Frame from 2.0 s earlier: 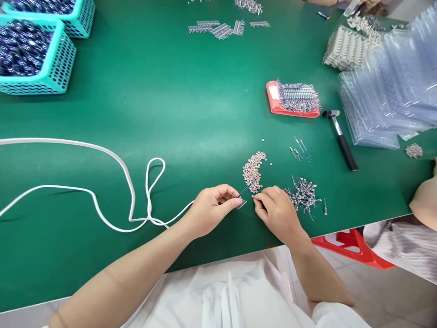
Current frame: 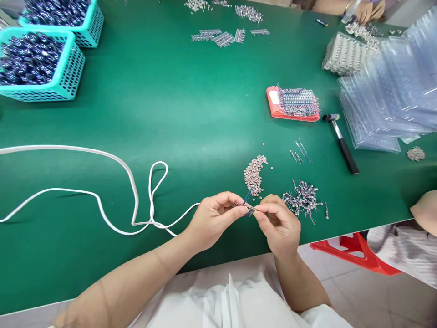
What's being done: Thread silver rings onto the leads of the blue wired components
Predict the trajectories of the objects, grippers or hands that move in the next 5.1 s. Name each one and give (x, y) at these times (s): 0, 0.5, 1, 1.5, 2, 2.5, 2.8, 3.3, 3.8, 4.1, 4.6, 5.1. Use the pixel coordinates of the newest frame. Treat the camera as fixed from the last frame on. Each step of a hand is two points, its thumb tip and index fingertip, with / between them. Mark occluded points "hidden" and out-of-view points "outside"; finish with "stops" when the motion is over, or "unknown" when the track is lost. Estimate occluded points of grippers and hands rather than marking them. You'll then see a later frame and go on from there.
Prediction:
bunch of blue wired components: (247, 206) (248, 206) (248, 212) (249, 215) (249, 218) (250, 220) (249, 220) (251, 213) (253, 216) (255, 230) (244, 201) (244, 201)
blue wired component: hidden hidden hidden hidden hidden hidden hidden hidden hidden (263, 227) (275, 202) hidden
left hand: (251, 208)/(244, 208) (249, 210)/(246, 210) (247, 214)/(245, 215) (247, 216)/(246, 222) (248, 219)/(247, 226) (249, 220)/(248, 228) (249, 221)/(248, 229) (249, 215)/(248, 215) (250, 216)/(251, 220) (252, 228)/(254, 234) (244, 204)/(242, 208) (244, 203)/(242, 206)
right hand: (258, 213)/(256, 211) (257, 212)/(256, 211) (253, 219)/(254, 217) (252, 222)/(254, 219) (251, 226)/(254, 221) (252, 229)/(253, 223) (252, 229)/(253, 224) (255, 222)/(253, 218) (260, 218)/(258, 218) (264, 227)/(261, 229) (277, 203)/(272, 199) (263, 198)/(263, 202)

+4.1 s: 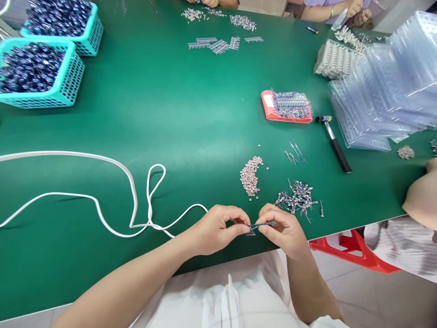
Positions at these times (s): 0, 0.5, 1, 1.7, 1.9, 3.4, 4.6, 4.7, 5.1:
bunch of blue wired components: (251, 229) (240, 201) (240, 200) (241, 201) (241, 201) (247, 212) (244, 204) stops
small silver ring: hidden (257, 198) (256, 197) (256, 199) (256, 198) (253, 207) stops
blue wired component: (259, 225) (271, 201) hidden hidden hidden hidden hidden hidden hidden
left hand: (248, 227)/(251, 233) (240, 203)/(239, 208) (240, 202)/(238, 206) (240, 203)/(238, 207) (240, 204)/(238, 207) (246, 216)/(245, 216) (246, 209)/(242, 207) stops
right hand: (260, 226)/(258, 228) (273, 202)/(268, 198) (260, 198)/(259, 202) (259, 199)/(259, 203) (259, 198)/(259, 204) (257, 210)/(253, 207) stops

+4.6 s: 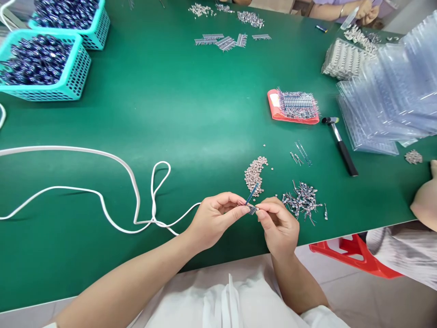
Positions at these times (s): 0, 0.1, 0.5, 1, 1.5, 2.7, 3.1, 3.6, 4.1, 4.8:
bunch of blue wired components: (249, 204) (249, 204) (250, 205) (250, 204) (249, 206) (250, 216) (250, 218) (250, 219) (251, 211) (245, 211)
blue wired component: hidden hidden hidden hidden hidden hidden hidden hidden (255, 215) (269, 212)
left hand: (251, 210)/(247, 208) (251, 210)/(246, 208) (250, 210)/(247, 208) (250, 211)/(247, 210) (247, 211)/(246, 211) (249, 219)/(248, 225) (250, 219)/(248, 228) (250, 222)/(249, 230) (249, 215)/(248, 216) (246, 213)/(242, 218)
right hand: (259, 211)/(257, 209) (259, 211)/(257, 209) (259, 211)/(257, 209) (258, 212)/(258, 208) (257, 212)/(256, 211) (253, 224)/(253, 220) (253, 226)/(253, 222) (255, 228)/(254, 223) (257, 216)/(256, 215) (278, 214)/(274, 216)

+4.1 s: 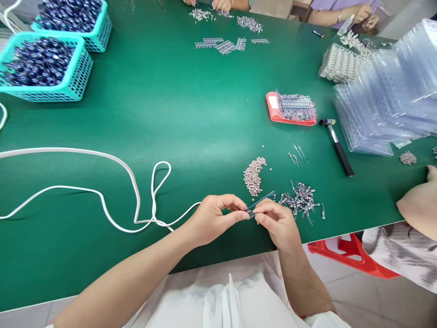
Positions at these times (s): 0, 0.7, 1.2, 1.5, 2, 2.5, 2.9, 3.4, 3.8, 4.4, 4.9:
bunch of blue wired components: (251, 210) (245, 210) (240, 199) (241, 199) (241, 199) (241, 199) (241, 199) (242, 199) (241, 199) (247, 204) (248, 208)
blue wired component: (254, 214) (268, 211) hidden hidden hidden hidden hidden hidden hidden hidden hidden
left hand: (248, 214)/(247, 215) (245, 212)/(241, 218) (240, 200)/(236, 204) (241, 201)/(237, 204) (241, 201)/(237, 204) (241, 201)/(237, 204) (242, 201)/(237, 204) (242, 201)/(238, 204) (242, 201)/(237, 204) (246, 209)/(243, 211) (251, 213)/(246, 211)
right hand: (256, 215)/(255, 214) (276, 214)/(272, 216) (262, 205)/(258, 202) (256, 202)/(253, 202) (262, 204)/(256, 202) (259, 203)/(255, 203) (257, 201)/(254, 204) (263, 202)/(256, 201) (258, 205)/(252, 201) (257, 205)/(253, 203) (261, 210)/(256, 206)

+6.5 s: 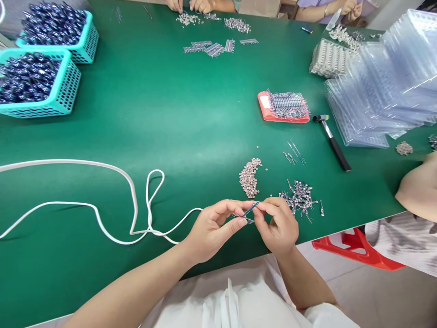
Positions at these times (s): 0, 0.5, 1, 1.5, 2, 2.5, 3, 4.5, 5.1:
bunch of blue wired components: (247, 215) (249, 220) (250, 221) (250, 224) (251, 227) (250, 222) (249, 222) (247, 220) (246, 218)
left hand: (245, 220)/(243, 220) (246, 224)/(246, 224) (246, 225)/(247, 225) (246, 225)/(249, 226) (246, 227)/(248, 230) (246, 226)/(247, 227) (244, 225)/(245, 227) stops

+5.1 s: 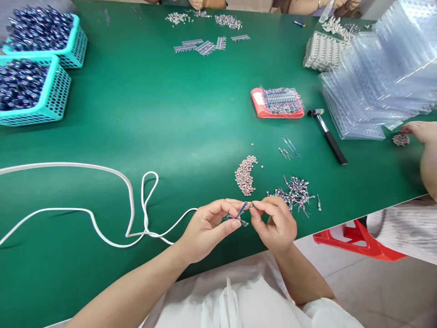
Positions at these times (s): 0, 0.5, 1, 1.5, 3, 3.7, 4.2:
bunch of blue wired components: (240, 216) (237, 210) (238, 207) (239, 207) (238, 207) (239, 212) (239, 218)
small silver ring: (251, 205) (252, 205) (246, 212) (247, 210) (244, 211) (244, 216) hidden
left hand: (240, 221)/(239, 222) (239, 216)/(235, 216) (239, 211)/(234, 209) (240, 212)/(236, 211) (239, 212)/(236, 212) (239, 214)/(237, 217) (242, 220)/(238, 223)
right hand: (254, 207)/(252, 205) (255, 209)/(253, 205) (249, 216)/(247, 211) (249, 215)/(248, 210) (248, 213)/(245, 210) (246, 217)/(244, 216) (245, 224)/(244, 220)

